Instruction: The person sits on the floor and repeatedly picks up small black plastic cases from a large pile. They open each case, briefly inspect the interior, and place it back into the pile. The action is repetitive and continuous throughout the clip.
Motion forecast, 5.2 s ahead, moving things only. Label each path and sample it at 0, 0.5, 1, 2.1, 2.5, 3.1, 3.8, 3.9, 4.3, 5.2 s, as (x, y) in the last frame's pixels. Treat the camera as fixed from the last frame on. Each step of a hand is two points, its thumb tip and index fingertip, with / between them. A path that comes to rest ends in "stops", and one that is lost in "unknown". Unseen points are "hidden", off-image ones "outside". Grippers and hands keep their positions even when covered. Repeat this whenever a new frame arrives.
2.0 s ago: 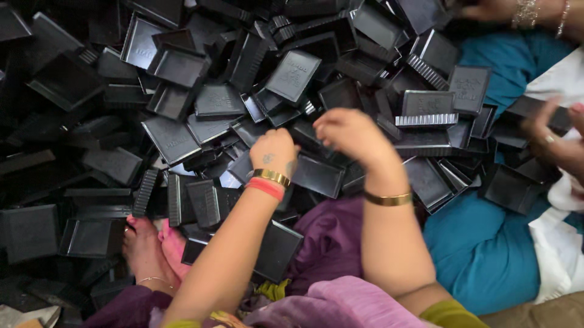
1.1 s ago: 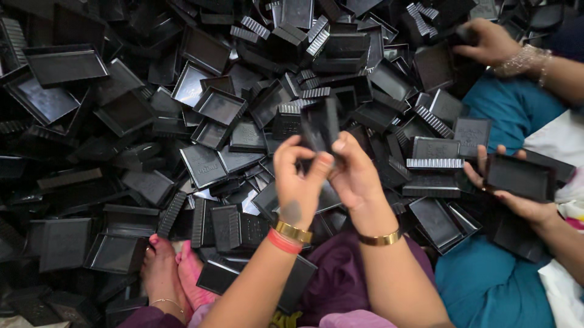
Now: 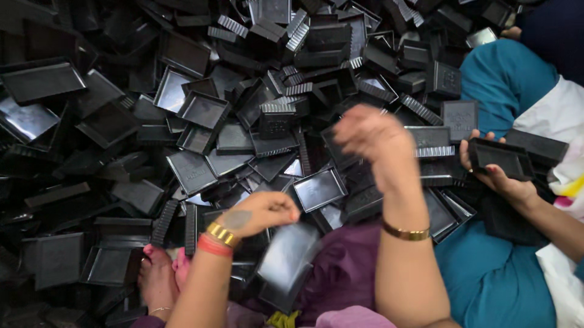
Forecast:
black plastic case: hidden hidden hidden (312, 119) (362, 125) (301, 150) (326, 165) (341, 160) (300, 233) hidden
left hand: (288, 199)/(287, 196) (306, 142)/(296, 144) (213, 72)/(199, 74) (310, 118)/(298, 115) (268, 128)/(267, 116) (301, 165)/(283, 116) (334, 181)/(313, 157) (342, 187)/(322, 158) (299, 181)/(296, 171) (329, 127)/(323, 124)
right hand: (369, 132)/(359, 124) (370, 120)/(364, 116) (321, 156)/(321, 132) (365, 119)/(365, 104) (374, 110)/(364, 106) (315, 165)/(302, 137) (365, 119)/(343, 129) (383, 115)/(351, 128) (452, 111)/(424, 109) (395, 106)/(386, 102)

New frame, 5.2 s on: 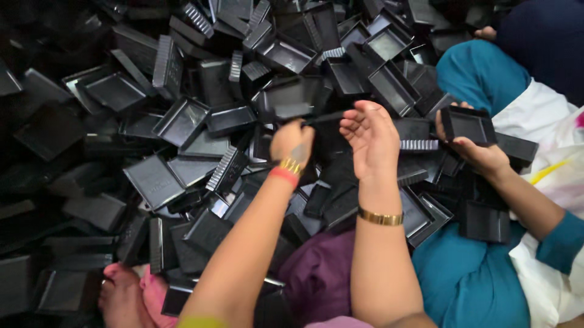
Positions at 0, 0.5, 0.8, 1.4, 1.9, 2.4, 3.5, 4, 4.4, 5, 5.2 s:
black plastic case: (321, 119) (348, 106) (293, 115) (271, 135) (332, 154) outside hidden hidden hidden hidden hidden
black plastic case half: hidden hidden hidden hidden hidden hidden (330, 127) (330, 134) (323, 130) (343, 120) (331, 125)
black plastic case with logo: hidden hidden hidden hidden hidden hidden hidden hidden hidden (278, 254) (291, 262)
left hand: (305, 127)/(300, 124) (276, 147)/(266, 133) (222, 117)/(215, 105) (271, 145)/(241, 95) (335, 180)/(303, 152) (266, 192)/(254, 156) (227, 124)/(208, 108) (270, 97)/(262, 96) (279, 107)/(266, 104) (273, 196)/(277, 176) (266, 118)/(259, 109)
right hand: (371, 107)/(362, 102) (346, 122)/(324, 107) (297, 133)/(297, 104) (287, 146)/(279, 117) (370, 113)/(336, 130) (338, 104)/(320, 118) (351, 103)/(328, 107) (352, 108)/(332, 112) (337, 108)/(324, 108) (364, 103)/(339, 102) (349, 105)/(330, 108)

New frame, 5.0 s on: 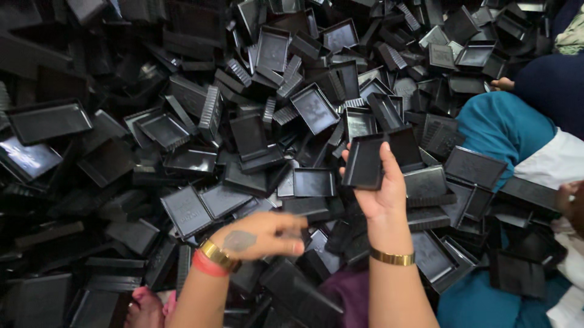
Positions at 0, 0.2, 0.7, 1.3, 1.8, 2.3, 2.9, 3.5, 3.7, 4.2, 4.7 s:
black plastic case half: (365, 161) (353, 165) (370, 160) (398, 158) (360, 141) (326, 152) (298, 164) (264, 192) (254, 205) (257, 177) (251, 196)
black plastic case with logo: (299, 292) (311, 301) stops
left hand: (296, 231)/(300, 211) (291, 155)/(285, 147) (314, 177)/(317, 160) (330, 194)/(335, 182) (311, 158)/(319, 137) (327, 176)/(302, 157) (284, 154)/(268, 142) (223, 163)/(237, 179) (221, 176)/(219, 194) (233, 185)/(218, 166) (230, 181)/(221, 173)
right hand: (385, 146)/(361, 144) (371, 148)/(353, 149) (399, 145)/(368, 139) (434, 150)/(398, 134) (356, 153)/(351, 127) (335, 154)/(328, 132) (302, 199)/(297, 153) (273, 203)/(271, 185) (274, 204)/(257, 190) (282, 193)/(264, 172) (255, 220)/(257, 188)

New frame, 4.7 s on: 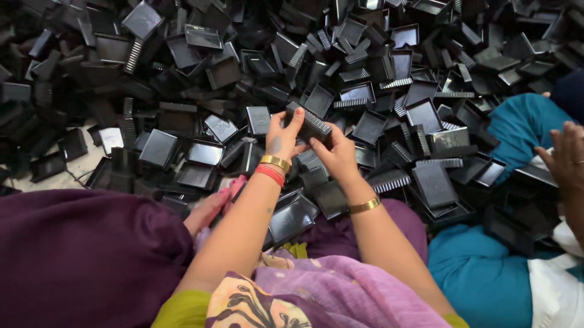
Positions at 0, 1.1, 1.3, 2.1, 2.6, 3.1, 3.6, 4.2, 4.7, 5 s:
black plastic case half: (308, 124) (338, 129) hidden hidden hidden hidden hidden hidden hidden hidden
black plastic case: hidden hidden hidden hidden hidden (191, 117) (232, 79) (269, 96) (264, 91) (266, 108)
left hand: (300, 104)/(291, 106) (294, 102)/(270, 91) (201, 97)/(167, 76) (185, 195)/(187, 197) (192, 167)/(188, 166) (200, 138)/(189, 127) (219, 112)/(224, 100) (279, 119)/(282, 116) (268, 116)/(279, 105) (271, 110)/(279, 105)
right hand: (307, 139)/(315, 119) (346, 121)/(349, 117) (348, 125)/(361, 121) (351, 138)/(351, 133) (353, 149)/(349, 146) (361, 159)/(359, 158) (314, 137)/(314, 120) (336, 138)/(334, 120) (323, 152)/(343, 125) (320, 146)/(325, 119)

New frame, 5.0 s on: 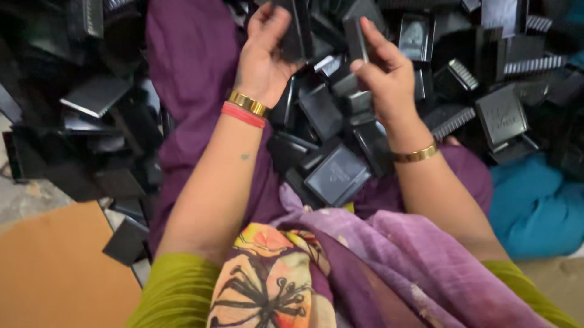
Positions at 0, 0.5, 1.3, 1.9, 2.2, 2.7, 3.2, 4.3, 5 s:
black plastic case: (294, 29) (331, 54) (376, 61) (280, 145) stops
black plastic case: hidden hidden hidden hidden (331, 41) (344, 73) (319, 110) (329, 118) (329, 118)
left hand: (278, 16)/outside (334, 77)/(317, 44) (370, 108)/(358, 77) (307, 68)/(300, 46) (328, 69)/(313, 45) (349, 41)/(333, 39) (208, 9)/outside (153, 9)/outside outside
right hand: (354, 69)/(362, 22) (360, 74)/(341, 46) (435, 38)/(388, 64) (388, 32)/(379, 43) (342, 72)/(346, 44) (351, 64)/(346, 56) (338, 110)/(321, 110) (340, 75)/(324, 71) (359, 50)/(345, 46)

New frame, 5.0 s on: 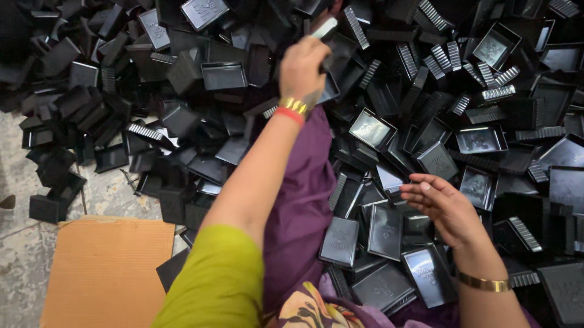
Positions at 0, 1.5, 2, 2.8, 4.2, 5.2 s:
black plastic case: hidden (398, 169) (404, 184) (394, 191) (450, 251) (421, 289)
left hand: (324, 70)/(323, 55) (375, 156)/(375, 141) (384, 174)/(375, 155) (392, 191)/(386, 161) (373, 159)/(371, 148) (380, 162)/(385, 144)
right hand: (425, 184)/(413, 177) (432, 190)/(424, 164) (416, 199)/(415, 169) (412, 199)/(405, 179) (467, 199)/(449, 215) (407, 206)/(425, 191)

